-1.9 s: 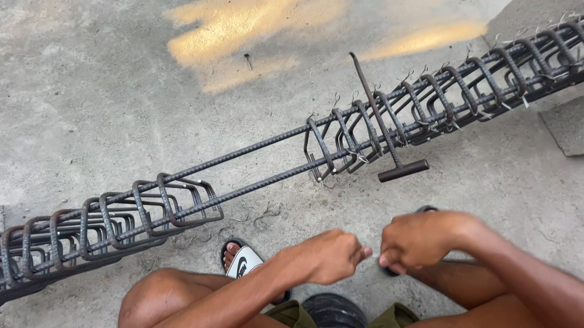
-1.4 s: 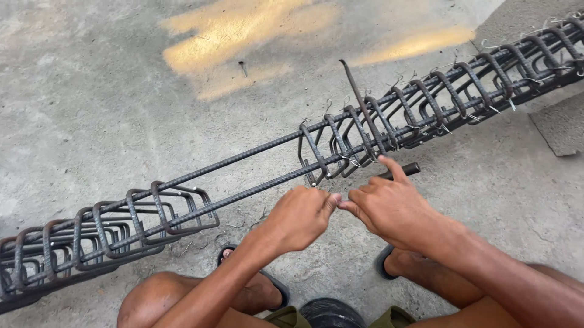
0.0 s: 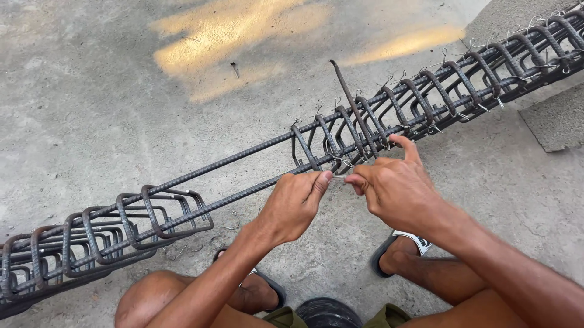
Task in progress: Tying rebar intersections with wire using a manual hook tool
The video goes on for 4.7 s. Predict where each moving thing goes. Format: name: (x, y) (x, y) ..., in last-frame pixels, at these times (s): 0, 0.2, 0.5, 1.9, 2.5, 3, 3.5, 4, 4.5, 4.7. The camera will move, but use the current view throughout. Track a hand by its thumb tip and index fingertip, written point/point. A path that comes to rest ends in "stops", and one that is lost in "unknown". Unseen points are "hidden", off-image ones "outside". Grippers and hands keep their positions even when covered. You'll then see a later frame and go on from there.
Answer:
thin silver tie wire: (339, 177) (336, 171) (335, 165) (336, 163) (343, 176) (343, 158) (337, 148) (345, 153) (354, 177) (358, 191)
left hand: (328, 173)/(315, 204) (322, 169)/(310, 201) (326, 162)/(314, 190) (325, 152)/(335, 159) (328, 170)/(339, 179) (333, 158)/(332, 180) (298, 117)/(291, 92) (323, 139)/(340, 148) (343, 170)/(319, 197) (347, 187)/(322, 210)
right hand: (350, 179)/(366, 194) (348, 171)/(366, 181) (349, 159)/(345, 154) (357, 172)/(350, 176) (363, 178)/(359, 190) (354, 158)/(367, 178) (368, 152)/(367, 159) (376, 156)/(374, 159) (387, 171)/(384, 180) (390, 185)/(391, 192)

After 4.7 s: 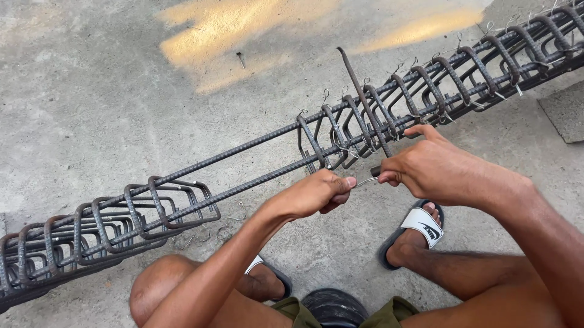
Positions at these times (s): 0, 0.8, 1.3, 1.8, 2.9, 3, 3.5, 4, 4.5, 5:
thin silver tie wire: (365, 181) (350, 162) (338, 155) (338, 169) (344, 150) (344, 150) (343, 143) (344, 155) (349, 154) (351, 172)
left hand: (353, 178)/(327, 201) (344, 152)/(328, 179) (333, 140)/(333, 163) (338, 144)/(336, 167) (336, 131)/(325, 163) (336, 130)/(326, 163) (331, 128)/(311, 165) (334, 148)/(305, 172) (327, 126)/(319, 153) (302, 148)/(293, 155)
right hand: (398, 176)/(399, 183) (353, 171)/(367, 177) (342, 149)/(360, 160) (348, 189)/(356, 200) (342, 134)/(363, 134) (344, 133)/(363, 134) (368, 150)/(362, 139) (366, 165)/(359, 162) (382, 166)/(387, 158) (377, 188)/(380, 188)

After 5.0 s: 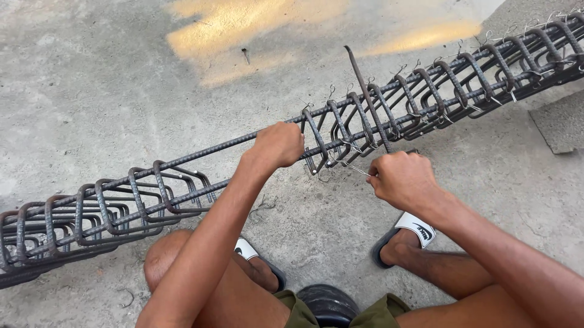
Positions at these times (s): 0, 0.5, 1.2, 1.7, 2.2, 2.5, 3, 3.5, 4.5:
T-handled metal hook tool: (372, 108) (372, 108) (372, 108) (372, 108) (372, 108) (372, 108) (372, 108) (366, 96) (299, 113)
thin silver tie wire: (349, 166) (337, 157) (334, 162) (328, 157) (332, 152) (334, 149) (337, 146) (330, 139) hidden
left hand: (302, 142)/(292, 149) (309, 147)/(309, 154) (315, 141)/(309, 153) (310, 150)/(307, 148) (341, 160)/(309, 141) (345, 155)/(311, 142) (328, 142)/(315, 150) (326, 146)/(310, 149) (329, 157)/(313, 156)
right hand: (373, 182)/(377, 182) (348, 162)/(353, 163) (348, 163)/(359, 169) (337, 157)/(353, 162) (345, 147)/(353, 166) (355, 138)/(361, 154) (386, 135)/(397, 137) (376, 143)/(381, 117) (331, 155)/(323, 148)

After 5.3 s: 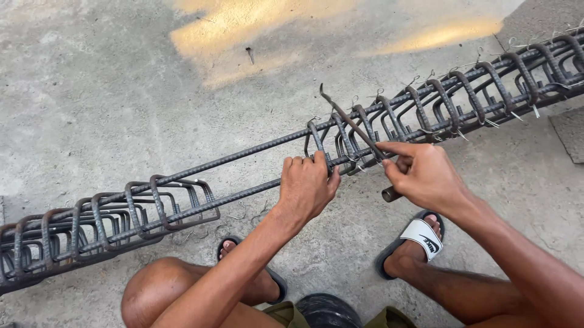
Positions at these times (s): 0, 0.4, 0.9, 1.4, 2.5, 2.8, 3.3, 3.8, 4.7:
T-handled metal hook tool: (362, 136) (367, 122) (400, 120) (397, 134) (425, 112) (427, 111) (396, 123) (368, 139) (367, 148)
right hand: (390, 168)/(381, 148) (392, 159)/(386, 135) (429, 160)/(427, 133) (423, 169)/(421, 147) (441, 152)/(443, 134) (441, 152)/(442, 141) (418, 166)/(414, 149) (384, 186)/(384, 169) (379, 195)/(379, 173)

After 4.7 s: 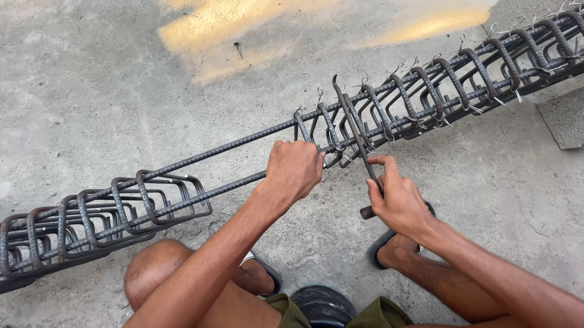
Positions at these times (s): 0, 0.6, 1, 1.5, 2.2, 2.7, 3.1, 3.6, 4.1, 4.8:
T-handled metal hook tool: (357, 138) (370, 124) (418, 177) (383, 231) (386, 214) (382, 226) (383, 224) (380, 219) (366, 215) (367, 214)
left hand: (322, 160)/(304, 165) (324, 160)/(306, 163) (322, 154)/(305, 161) (320, 159)/(309, 157) (319, 154)/(316, 151) (324, 155)/(320, 148) (323, 154)/(323, 149) (320, 148)/(324, 150) (325, 151)/(330, 152) (322, 148)/(326, 148)
right hand: (372, 186)/(370, 164) (385, 176)/(383, 146) (466, 222)/(448, 190) (433, 265)/(418, 250) (423, 241)/(411, 228) (414, 257)/(404, 243) (420, 264)/(408, 245) (424, 259)/(419, 237) (386, 253)/(409, 243) (408, 264)/(399, 223)

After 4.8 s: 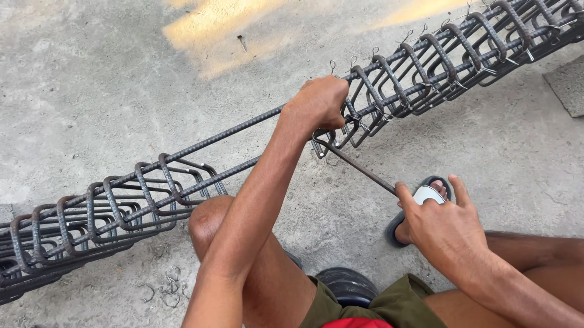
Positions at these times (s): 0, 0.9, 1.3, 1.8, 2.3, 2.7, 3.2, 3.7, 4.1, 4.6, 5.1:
T-handled metal hook tool: (374, 178) (375, 179) (374, 180) (371, 182) (373, 183) (372, 179) (368, 181) (387, 183) (389, 181) (390, 179) (404, 151)
left hand: (325, 119)/(330, 117) (334, 115)/(338, 115) (337, 115)/(340, 113) (332, 118)/(338, 121) (342, 120)/(342, 114) (337, 114)/(338, 103) (332, 113)/(333, 105) (329, 115)/(333, 111) (326, 114)/(326, 114) (319, 120)/(325, 121) (316, 124)/(322, 126)
right hand: (417, 220)/(406, 182) (401, 216)/(411, 204) (399, 218)/(408, 201) (393, 214)/(401, 200) (392, 214)/(400, 198) (395, 216)/(402, 196) (389, 218)/(397, 198) (413, 215)/(411, 220) (415, 211)/(418, 230) (416, 209)/(421, 225) (436, 175)/(447, 189)

